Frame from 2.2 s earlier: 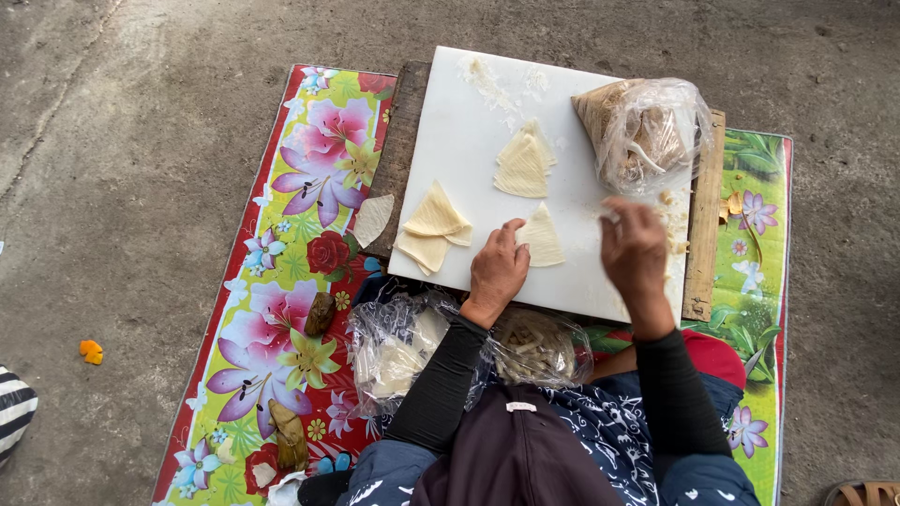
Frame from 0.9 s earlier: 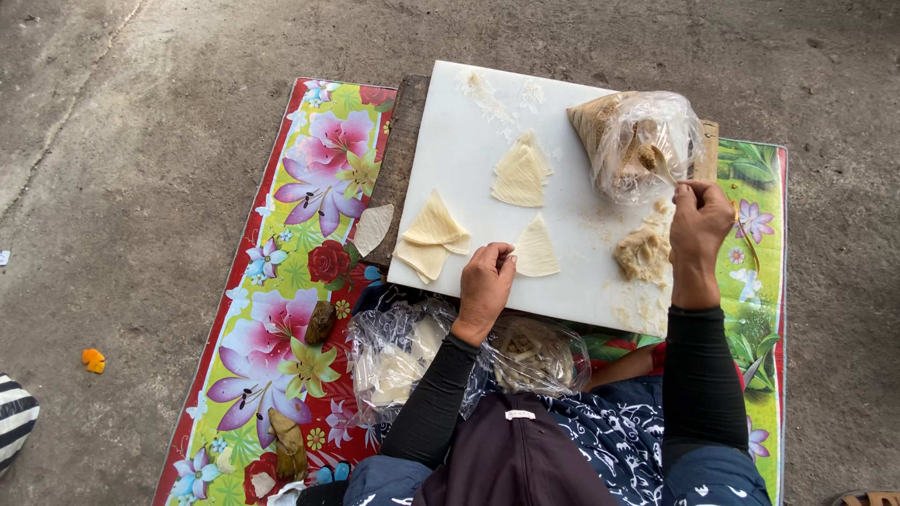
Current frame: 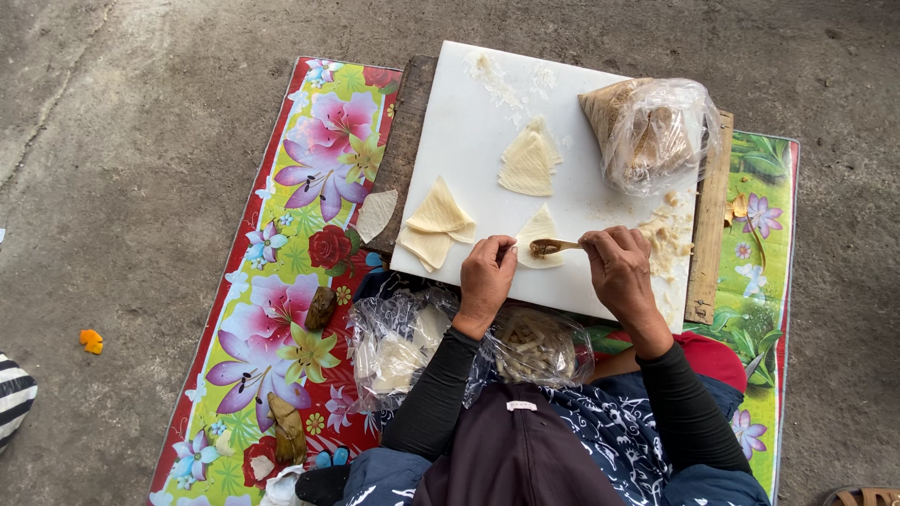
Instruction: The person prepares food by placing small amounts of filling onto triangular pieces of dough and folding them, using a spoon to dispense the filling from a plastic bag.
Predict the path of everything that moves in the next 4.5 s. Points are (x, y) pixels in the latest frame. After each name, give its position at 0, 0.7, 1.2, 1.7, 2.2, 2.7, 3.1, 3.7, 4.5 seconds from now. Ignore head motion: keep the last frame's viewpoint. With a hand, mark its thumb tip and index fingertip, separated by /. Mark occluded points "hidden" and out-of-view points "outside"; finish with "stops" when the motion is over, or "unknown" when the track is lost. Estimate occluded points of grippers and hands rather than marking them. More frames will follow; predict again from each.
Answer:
small wooden spoon: (558, 246) (662, 181) (658, 126) (668, 150) (575, 246) (561, 243) (669, 155) (647, 156) (647, 156)
right hand: (585, 243)/(585, 241) (699, 191)/(693, 195) (676, 147)/(670, 144) (691, 155)/(690, 158) (603, 253)/(603, 252) (594, 263)/(586, 251) (687, 166)/(684, 172) (573, 270)/(576, 259) (549, 257)/(548, 241)

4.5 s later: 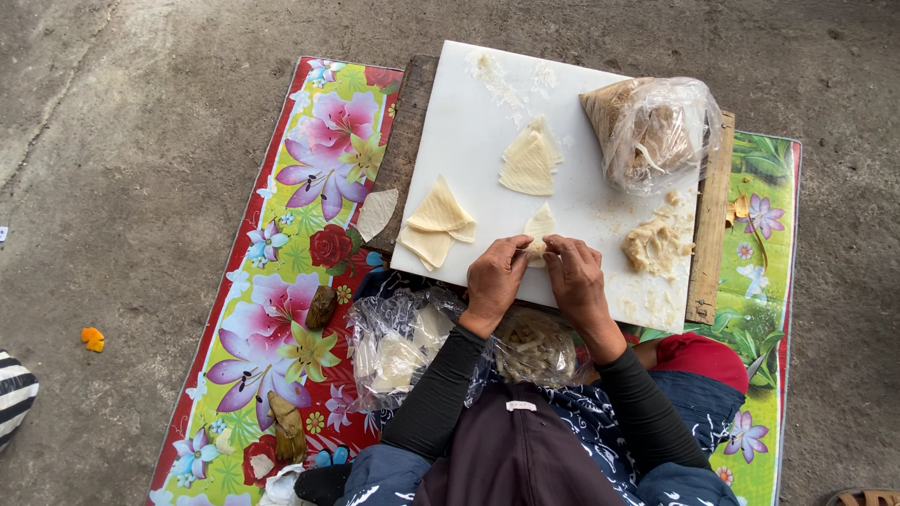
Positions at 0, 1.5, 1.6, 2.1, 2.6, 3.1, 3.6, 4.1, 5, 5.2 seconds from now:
triangular dough wrapper: (539, 235) (535, 223) (537, 222) (538, 220) (535, 219) (536, 212) (531, 228) (537, 220) hidden hidden
triangular dough wrapper: hidden hidden hidden hidden hidden hidden hidden (527, 158) (568, 194) (543, 235)
left hand: (529, 253)/(528, 236) (531, 249)/(526, 236) (531, 242)/(524, 235) (527, 236)/(527, 229) (527, 226)/(523, 218) (530, 218)/(529, 208) (524, 226)/(521, 209) (511, 177)/(504, 173) (554, 179)/(546, 170) (526, 227)/(518, 220)
right hand: (547, 255)/(547, 239) (536, 247)/(536, 236) (537, 243)/(535, 231) (537, 240)/(540, 228) (541, 230)/(540, 221) (545, 222)/(544, 213) (543, 250)/(546, 223) (540, 228)/(545, 203) (647, 189)/(664, 164) (649, 167)/(649, 159)

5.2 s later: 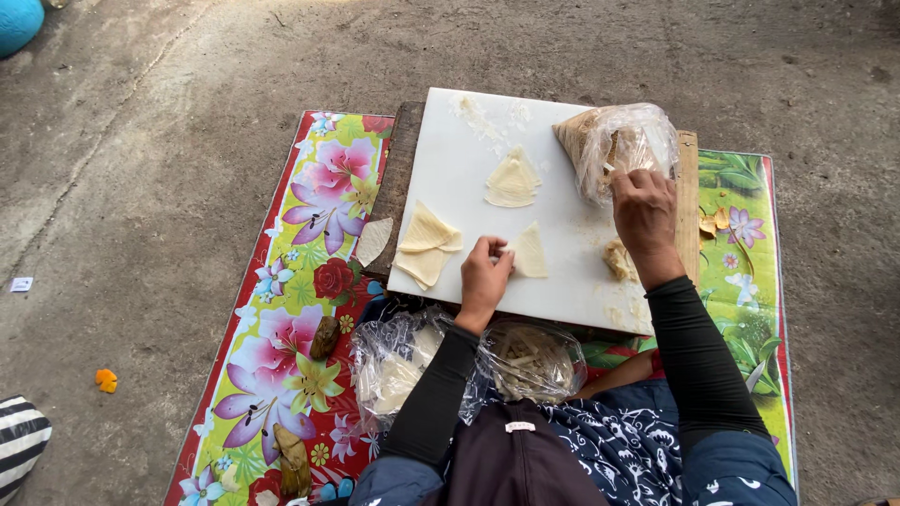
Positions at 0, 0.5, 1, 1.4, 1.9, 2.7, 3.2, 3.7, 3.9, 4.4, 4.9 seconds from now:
small wooden spoon: (610, 167) (617, 150) (632, 166) (572, 243) (534, 271) (584, 233) (617, 170) stops
left hand: (512, 249)/(505, 243) (500, 263)/(494, 261) (499, 263)/(496, 262) (495, 267)/(493, 263) (496, 268)/(493, 265) (494, 266)/(491, 261) (497, 269)/(494, 264) (497, 269)/(496, 261) (501, 271)/(500, 260) (508, 276)/(505, 264) (509, 288)/(507, 270)
right hand: (620, 186)/(619, 179) (624, 175)/(622, 170) (655, 175)/(653, 176) (604, 255)/(600, 252) (563, 280)/(560, 274) (617, 244)/(617, 243) (622, 181)/(624, 170) (539, 287)/(541, 273) (533, 282)/(532, 270) (519, 279)/(519, 269) (528, 286)/(515, 269)

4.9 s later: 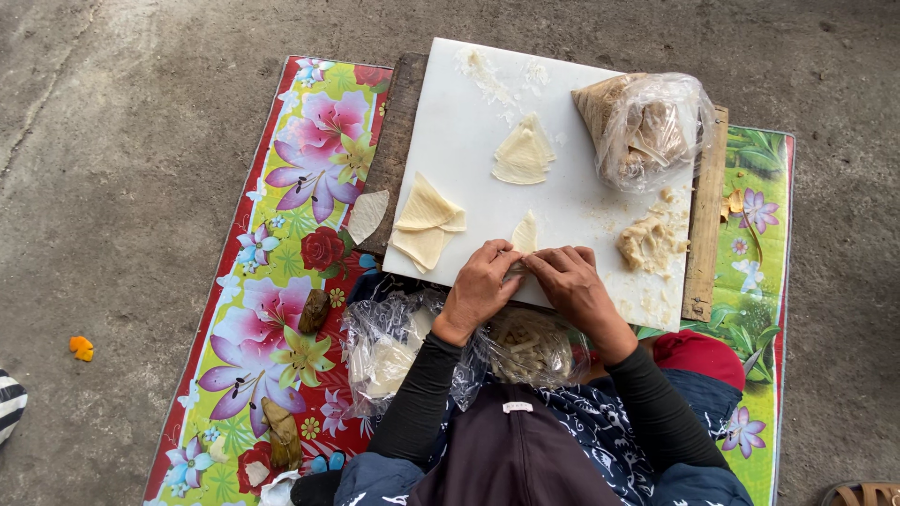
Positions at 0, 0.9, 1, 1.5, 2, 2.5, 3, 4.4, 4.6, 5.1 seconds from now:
small wooden spoon: (643, 155) (643, 155) (643, 155) (643, 155) (643, 155) (643, 155) (643, 155) (643, 155) (656, 141) (659, 150)
triangular dough wrapper: (523, 242) (524, 234) (526, 231) (524, 229) (525, 228) (526, 223) (521, 210) hidden hidden hidden
triangular dough wrapper: hidden hidden hidden hidden hidden hidden hidden (567, 215) (534, 254) (533, 251)
left hand: (519, 274)/(518, 254) (519, 254)/(516, 243) (518, 253)/(518, 243) (518, 245)/(511, 238) (520, 240)/(512, 234) (520, 233)/(513, 227) (499, 224)/(499, 211) (542, 214)/(539, 211) (512, 248)/(508, 248) (512, 250)/(513, 241)
right hand: (539, 273)/(527, 255) (527, 257)/(528, 249) (527, 253)/(527, 246) (528, 246)/(529, 242) (533, 239)/(530, 232) (534, 234)/(533, 224) (518, 224)/(533, 188) (654, 154)/(670, 148) (656, 154)/(664, 155) (672, 162)/(669, 164)

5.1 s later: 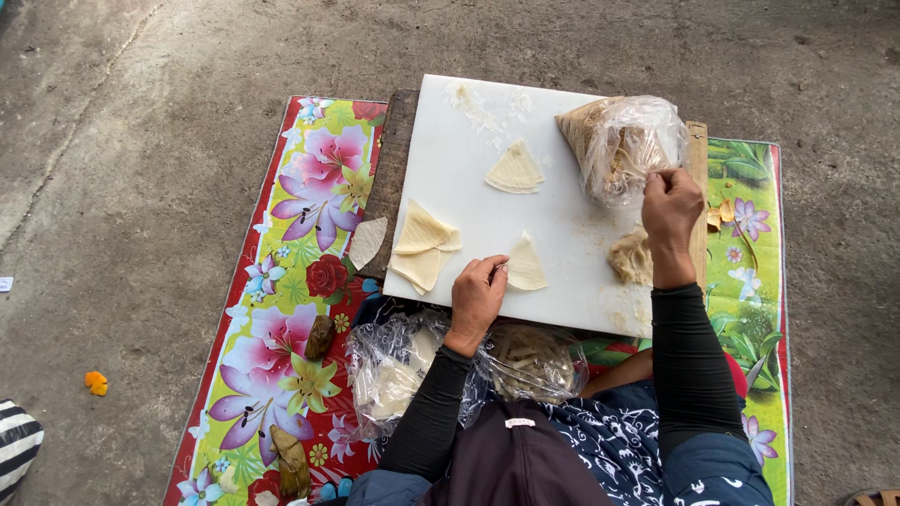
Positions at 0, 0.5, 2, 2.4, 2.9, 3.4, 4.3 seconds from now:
small wooden spoon: (640, 163) (585, 226) (547, 255) (654, 162) (623, 165) stops
right hand: (655, 173)/(652, 175) (621, 240)/(616, 239) (577, 259)/(578, 258) (687, 182)/(684, 185) (579, 259)/(585, 242) (536, 277)/(534, 266) (527, 284)/(521, 269)

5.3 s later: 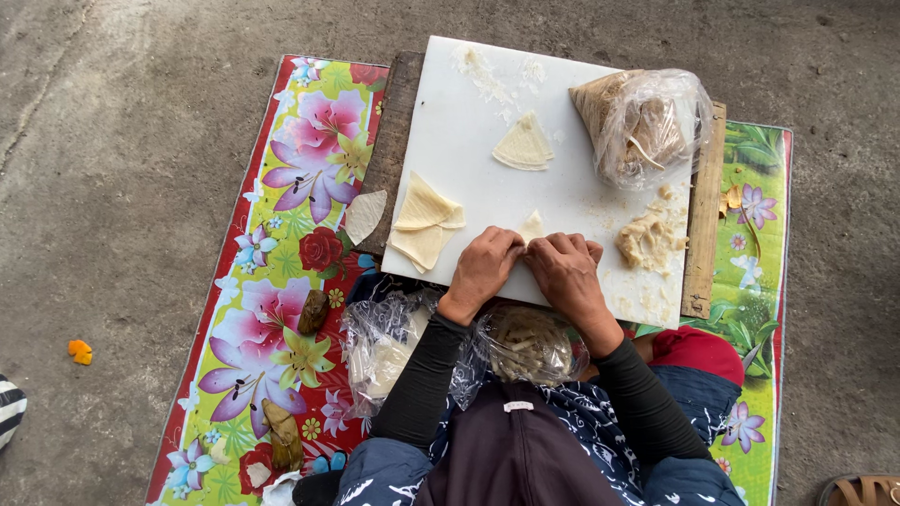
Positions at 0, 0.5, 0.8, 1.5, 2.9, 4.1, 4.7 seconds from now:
triangular dough wrapper: (530, 232) (532, 231) (528, 231) (531, 225) (529, 338) hidden hidden
thin stack of dough wrappers: (523, 145) (523, 145) (523, 145) (523, 145) (530, 149) (541, 234) (539, 239)
left hand: (523, 251)/(519, 241) (523, 244)/(512, 236) (523, 241)/(515, 235) (522, 231)/(518, 224) (504, 160)/(496, 157) (513, 237)/(506, 231) (510, 236)/(505, 231)
right hand: (530, 259)/(532, 251) (532, 251)/(533, 245) (532, 249)/(533, 234) (543, 239)/(537, 228) (545, 340)/(544, 316) (658, 147)/(656, 146) (680, 155)/(680, 159)

